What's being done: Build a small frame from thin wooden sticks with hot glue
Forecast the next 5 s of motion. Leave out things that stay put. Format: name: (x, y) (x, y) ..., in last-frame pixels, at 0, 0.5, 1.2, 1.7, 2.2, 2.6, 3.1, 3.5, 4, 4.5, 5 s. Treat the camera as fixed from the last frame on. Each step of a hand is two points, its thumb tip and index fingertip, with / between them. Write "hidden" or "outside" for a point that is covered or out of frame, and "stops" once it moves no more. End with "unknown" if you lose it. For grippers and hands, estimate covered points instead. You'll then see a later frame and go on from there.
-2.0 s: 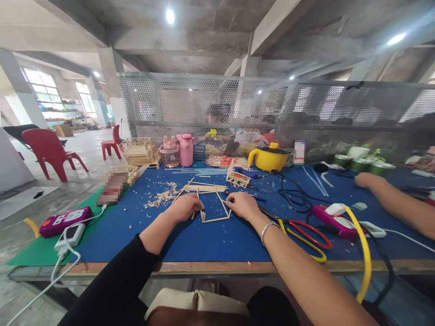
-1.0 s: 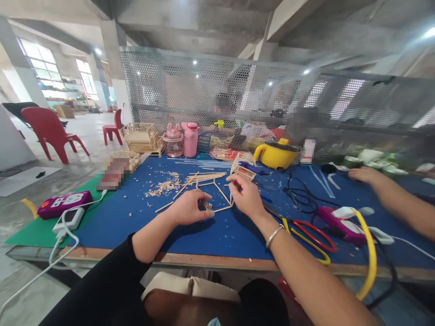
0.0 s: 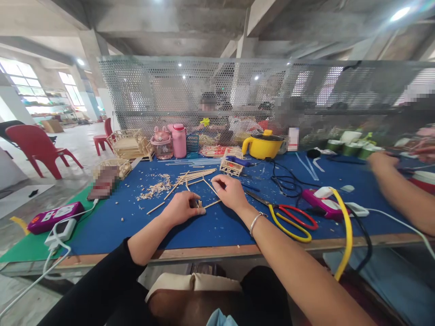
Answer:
left hand: (206, 212)/(201, 201) (197, 196)/(194, 186) (165, 171)/(196, 172) (142, 169)/(189, 164) (151, 172)/(195, 169) (155, 164)/(180, 162) (172, 173)/(153, 160) (173, 178)/(172, 170) (181, 175)/(183, 184) (142, 170)/(187, 192) (174, 178)/(179, 186)
right hand: (215, 184)/(211, 184) (214, 183)/(211, 181) (181, 188)/(174, 185) (164, 197)/(159, 194) (155, 177)/(152, 182) (157, 192)/(152, 191) (174, 182)/(168, 181) (193, 173)/(192, 164) (215, 201)/(215, 192) (211, 194)/(212, 190) (214, 192)/(214, 194)

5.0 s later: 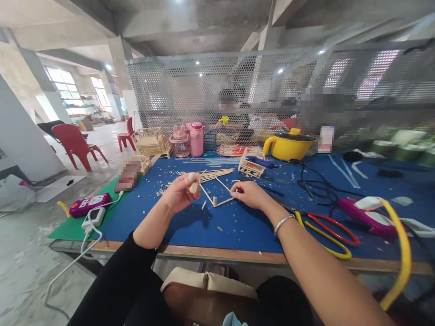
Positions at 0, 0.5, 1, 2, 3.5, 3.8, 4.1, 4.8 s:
rectangular wooden stick frame: (217, 191) (214, 190) (215, 190) (228, 174) (218, 191) (221, 190) (220, 187) (213, 194)
left hand: (195, 177)/(199, 185) (223, 202)/(216, 203) (219, 199)/(213, 206) (209, 173)/(212, 172) (187, 184)/(190, 177) (206, 173)/(207, 179) (206, 195)/(200, 184) (197, 199)/(195, 189)
right hand: (232, 194)/(232, 196) (233, 193)/(231, 193) (232, 193)/(230, 192) (244, 170)/(243, 179) (229, 192)/(228, 190) (237, 195)/(230, 195) (239, 191)/(225, 178) (252, 194)/(245, 195)

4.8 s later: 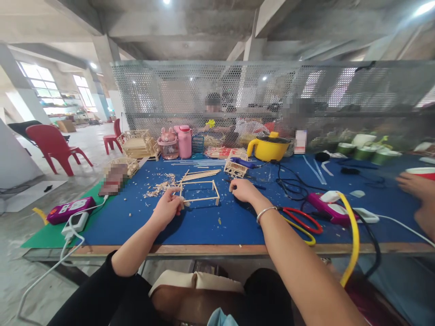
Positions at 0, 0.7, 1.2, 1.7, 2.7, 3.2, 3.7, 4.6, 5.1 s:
rectangular wooden stick frame: (199, 193) (201, 192) (204, 190) (199, 182) stops
left hand: (183, 198)/(182, 190) (187, 193)/(184, 189) (186, 187)/(186, 185) (189, 175)/(191, 178) (190, 181)/(188, 181) (183, 167)/(192, 172) (185, 169)/(207, 177) (189, 174)/(203, 173) (187, 179)/(195, 166)
right hand: (236, 192)/(229, 193) (223, 190)/(214, 189) (229, 184)/(219, 177) (236, 221)/(243, 226) (215, 186)/(212, 185) (215, 181)/(211, 181) (188, 182)/(185, 182) (238, 233)/(244, 245) (202, 175)/(200, 177)

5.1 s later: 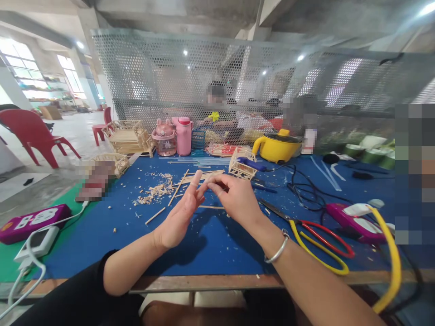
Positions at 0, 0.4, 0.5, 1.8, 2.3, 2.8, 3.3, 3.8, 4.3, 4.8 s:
left hand: (191, 193)/(201, 172) (203, 190)/(200, 175) (204, 191)/(200, 177) (195, 193)/(199, 196) (207, 196)/(196, 186) (210, 222)/(200, 170) (213, 229)/(206, 172) (203, 198)/(193, 172) (196, 191)/(190, 179) (191, 194)/(196, 189)
right hand: (209, 183)/(205, 185) (215, 184)/(213, 186) (213, 187)/(210, 189) (202, 205)/(202, 210) (204, 192)/(199, 193) (206, 216)/(203, 218) (207, 222)/(210, 225) (194, 210)/(193, 214) (199, 202)/(196, 202) (200, 202)/(195, 202)

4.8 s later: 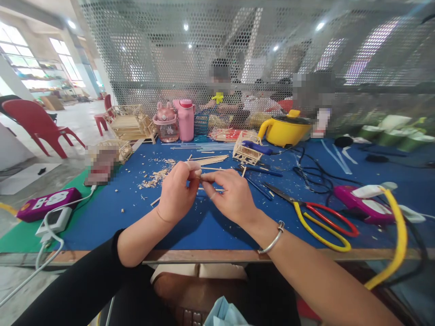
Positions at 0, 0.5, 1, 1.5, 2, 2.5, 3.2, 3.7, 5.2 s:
rectangular wooden stick frame: (212, 177) (212, 177) (212, 177) (212, 177) (212, 177) (212, 177) (212, 177) (212, 177) (217, 162)
left hand: (195, 175)/(199, 170) (195, 181)/(207, 177) (215, 182)/(202, 170) (220, 183)/(207, 173) (205, 170)/(191, 166) (207, 171)/(197, 165) (203, 172)/(197, 169) (174, 158)/(168, 159) (199, 169)/(200, 168)
right hand: (204, 183)/(198, 183) (209, 191)/(205, 194) (214, 169)/(214, 174) (212, 177)/(214, 184) (201, 181)/(197, 181) (202, 187)/(201, 196) (206, 182)/(200, 186) (238, 150)/(235, 150) (238, 180)/(228, 164)

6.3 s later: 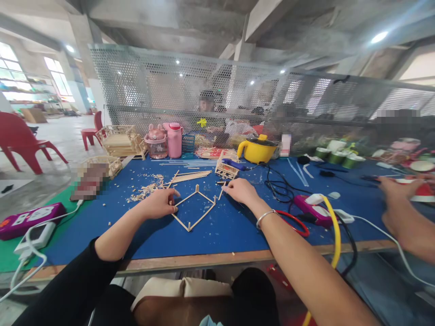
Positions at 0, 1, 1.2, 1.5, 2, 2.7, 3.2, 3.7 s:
rectangular wooden stick frame: (193, 209) (191, 206) (194, 205) (195, 206) (193, 202) (194, 201) (195, 197) (192, 194)
thin wooden stick: (222, 191) (188, 210) (197, 194) (217, 186) (199, 196) (193, 208) (204, 185) (197, 197)
left hand: (178, 207)/(180, 197) (178, 207)/(179, 204) (179, 211)/(178, 203) (180, 210)/(181, 203) (182, 196)/(184, 194) (183, 204)/(186, 200) (188, 214)/(190, 211) (182, 211)/(186, 196)
right hand: (223, 187)/(229, 193) (198, 210)/(199, 213) (206, 196)/(206, 197) (218, 189)/(223, 192) (205, 209)/(205, 207) (201, 212)/(204, 213) (212, 194)/(215, 193) (211, 199)/(210, 199)

